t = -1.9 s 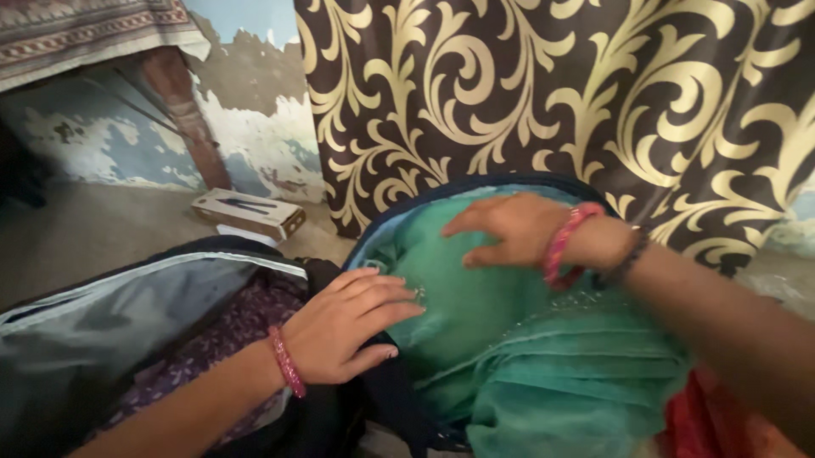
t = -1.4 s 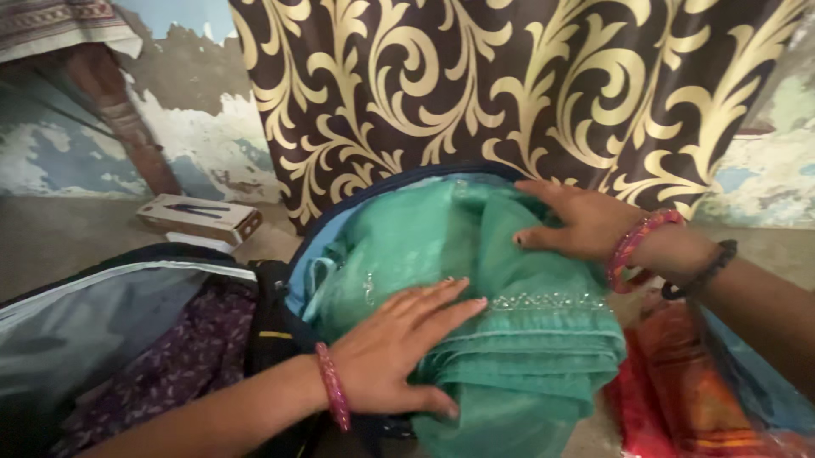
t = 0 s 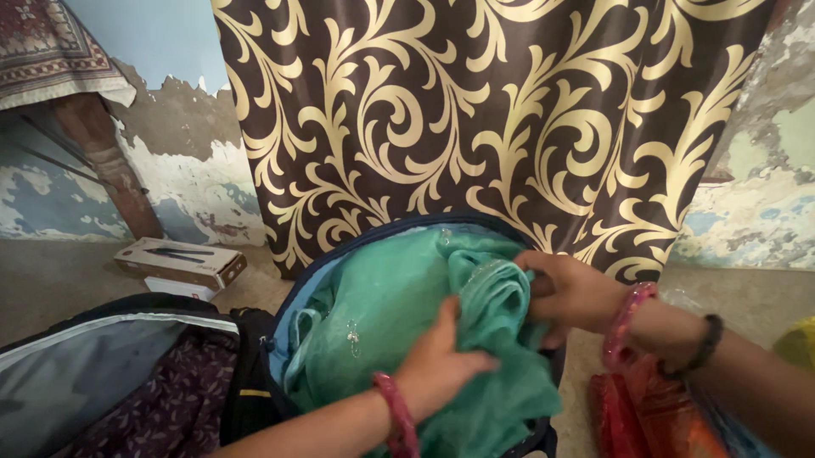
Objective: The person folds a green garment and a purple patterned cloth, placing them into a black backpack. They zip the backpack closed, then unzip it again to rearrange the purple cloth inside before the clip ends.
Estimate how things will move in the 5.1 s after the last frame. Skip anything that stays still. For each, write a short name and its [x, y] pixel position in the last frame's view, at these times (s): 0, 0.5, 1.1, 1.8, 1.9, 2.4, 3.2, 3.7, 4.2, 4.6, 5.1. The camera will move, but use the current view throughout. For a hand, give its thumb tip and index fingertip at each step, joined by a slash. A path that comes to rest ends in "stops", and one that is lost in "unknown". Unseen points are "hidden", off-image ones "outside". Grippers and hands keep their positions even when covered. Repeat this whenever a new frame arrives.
green garment: [420, 331] [406, 331] [428, 331] [414, 337] [413, 335] [416, 339] [412, 322] [412, 320] [442, 322] [439, 353] [448, 349]
navy backpack with blue lining: [414, 343] [414, 343] [420, 342] [420, 349] [419, 345] [417, 344] [417, 325] [419, 312] [436, 316] stops
left hand: [494, 362]/[465, 296] [490, 343]/[458, 292] [520, 361]/[539, 328] [471, 453]/[476, 433] [478, 437]/[485, 420] outside [525, 376]/[539, 332] [497, 297]/[495, 289] [430, 285]/[426, 247] [428, 290]/[429, 268] [423, 274]/[418, 259]
right hand: [510, 310]/[500, 282] [522, 316]/[508, 272] [584, 373]/[567, 360] [554, 364]/[549, 353] [556, 360]/[551, 351] [553, 356]/[552, 349] [530, 256]/[543, 264] [530, 249]/[540, 251] [453, 275]/[451, 245] [448, 297]/[457, 278] [450, 287]/[466, 281]

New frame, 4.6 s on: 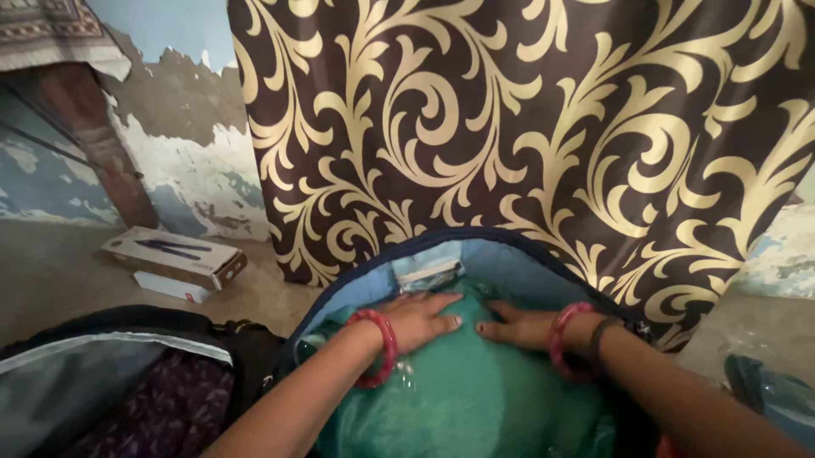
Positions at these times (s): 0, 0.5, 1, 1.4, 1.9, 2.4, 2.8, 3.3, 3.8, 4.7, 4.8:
green garment: [458, 382] [468, 378] [448, 345] stops
purple leaf-patterned cloth: [172, 407] [172, 407] [172, 407] [172, 407] [172, 407] outside outside outside outside outside outside
navy backpack with blue lining: [465, 356] [465, 356] [467, 406] [468, 324] stops
left hand: [458, 323]/[458, 293] [453, 302]/[446, 282] [364, 277]/[373, 275] [138, 259]/[170, 254] outside/[23, 389] outside outside outside outside outside/[102, 402] outside/[76, 391]
right hand: [479, 330]/[488, 303] [481, 317]/[495, 305] [473, 291]/[474, 283] [288, 307]/[298, 294] [57, 413]/[66, 405] [247, 457]/[256, 456] outside/[257, 454] [225, 432]/[229, 423] [253, 438]/[258, 429] [182, 388]/[189, 389] [169, 381]/[177, 383]

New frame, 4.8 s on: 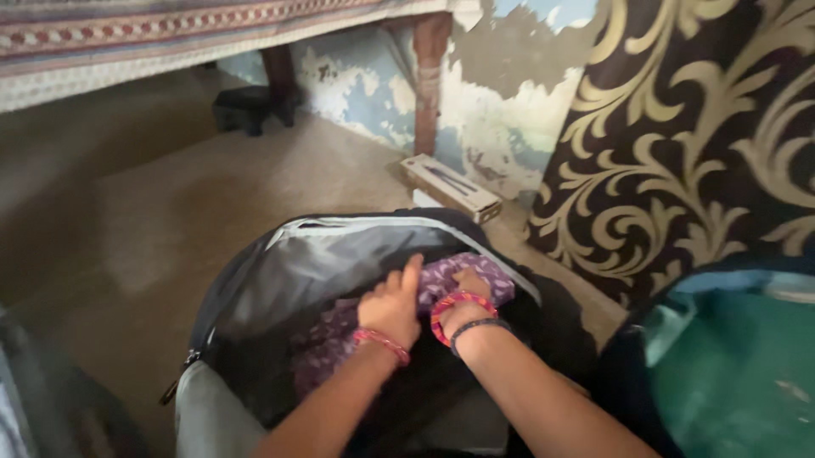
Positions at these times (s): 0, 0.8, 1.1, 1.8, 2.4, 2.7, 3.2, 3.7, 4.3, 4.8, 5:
purple leaf-patterned cloth: [407, 316] [539, 255] outside outside outside outside outside outside [794, 413] [744, 408] [791, 401]
navy backpack with blue lining: [719, 363] [719, 363] [719, 363] [719, 363] [719, 363] [719, 363] [719, 363] [719, 363] outside outside hidden
left hand: [407, 314]/[414, 255] [385, 170]/[391, 133] outside outside outside outside outside outside outside outside outside
right hand: [448, 283]/[450, 287] [622, 93]/[602, 90] outside unknown

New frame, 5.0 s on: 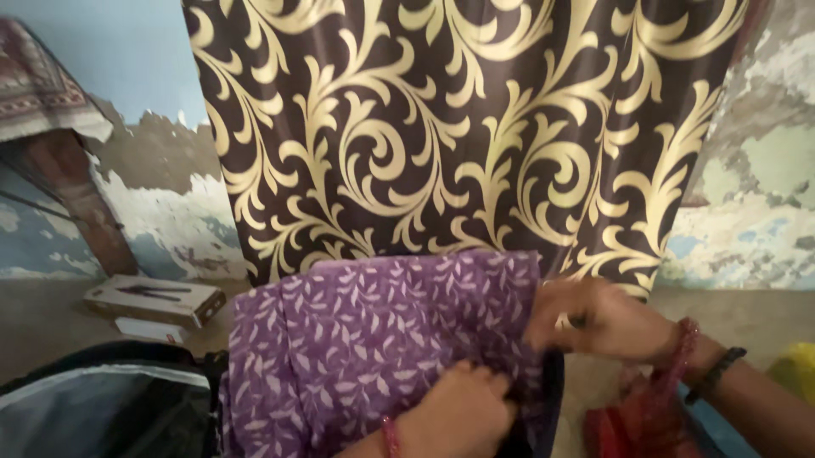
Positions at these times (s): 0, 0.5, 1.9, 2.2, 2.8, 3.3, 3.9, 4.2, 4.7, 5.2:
purple leaf-patterned cloth: [382, 354] [380, 343] [377, 339] [375, 352] [363, 348] [378, 370] [374, 363] [386, 366] [382, 380] [396, 361]
navy backpack with blue lining: [541, 407] [541, 407] [417, 348] [415, 340] [412, 333] [413, 345] [413, 345] [413, 345] [412, 357] [414, 356]
left hand: [503, 425]/[499, 417] [457, 329]/[452, 254] [492, 333]/[508, 298] [477, 356]/[488, 320] [467, 342]/[461, 317] [374, 318]/[365, 298] [332, 286]/[317, 281] [338, 300]/[323, 288] [297, 286]/[288, 315] [284, 305]/[264, 327]
right hand: [538, 345]/[530, 338] [502, 290]/[494, 273] [502, 270]/[503, 258] [488, 278]/[493, 272] [469, 296]/[467, 279] [400, 345]/[397, 328] [404, 353]/[395, 330] [399, 352]/[390, 328] [322, 351]/[309, 306] [319, 368]/[285, 333]

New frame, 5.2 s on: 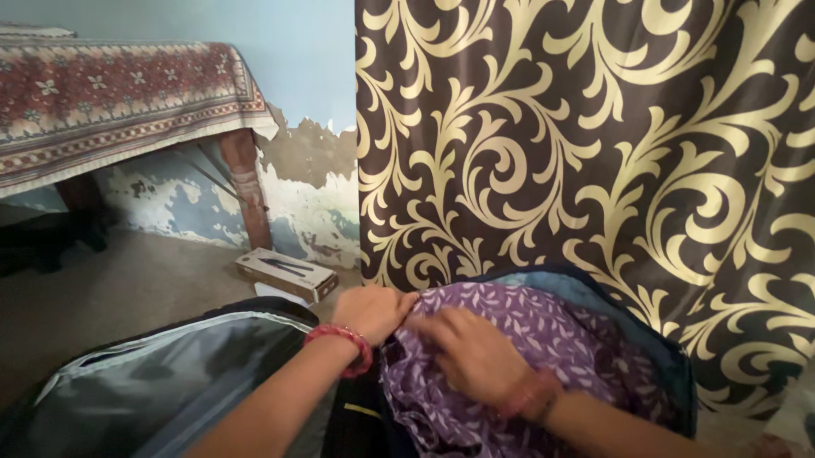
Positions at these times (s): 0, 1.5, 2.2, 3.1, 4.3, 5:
purple leaf-patterned cloth: [516, 369] [522, 379] [519, 394] [514, 401] [522, 390] [532, 370]
navy backpack with blue lining: [535, 369] [525, 370] [527, 383] [527, 383] [531, 404] [533, 381]
left hand: [415, 294]/[391, 311] [396, 339]/[402, 324] [472, 373]/[470, 305] [475, 368]/[447, 301] outside/[399, 445] outside
right hand: [441, 357]/[418, 317] [430, 330]/[423, 318] [534, 347]/[548, 298] [537, 344]/[557, 313] [464, 429]/[449, 432] outside

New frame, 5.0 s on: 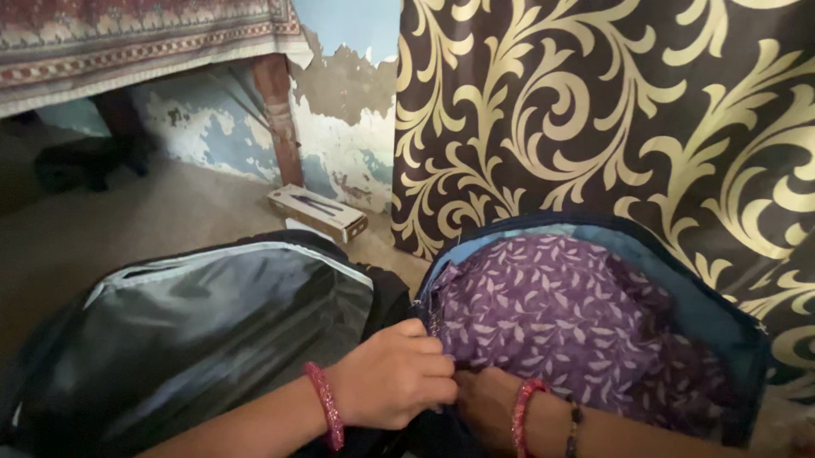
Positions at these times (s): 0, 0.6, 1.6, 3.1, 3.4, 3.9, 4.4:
purple leaf-patterned cloth: [567, 331] [554, 343] [548, 350] [439, 339] hidden hidden hidden
black bag with grey lining: [210, 350] [210, 350] [210, 350] [253, 369] [252, 367] [235, 349] [228, 290]
navy backpack with blue lining: [586, 337] [391, 332] [391, 332] [391, 332] [391, 332] [391, 332] hidden
left hand: [434, 409]/[434, 401] [450, 369]/[467, 307] [444, 333]/[451, 313] [86, 447]/[29, 451] [50, 449]/[32, 430] [54, 360]/[47, 317] [46, 225]/[59, 187]
right hand: [469, 423]/[455, 406] [585, 372]/[533, 296] [514, 309]/[508, 278] outside outside [150, 381]/[144, 376] [84, 237]/[61, 249]

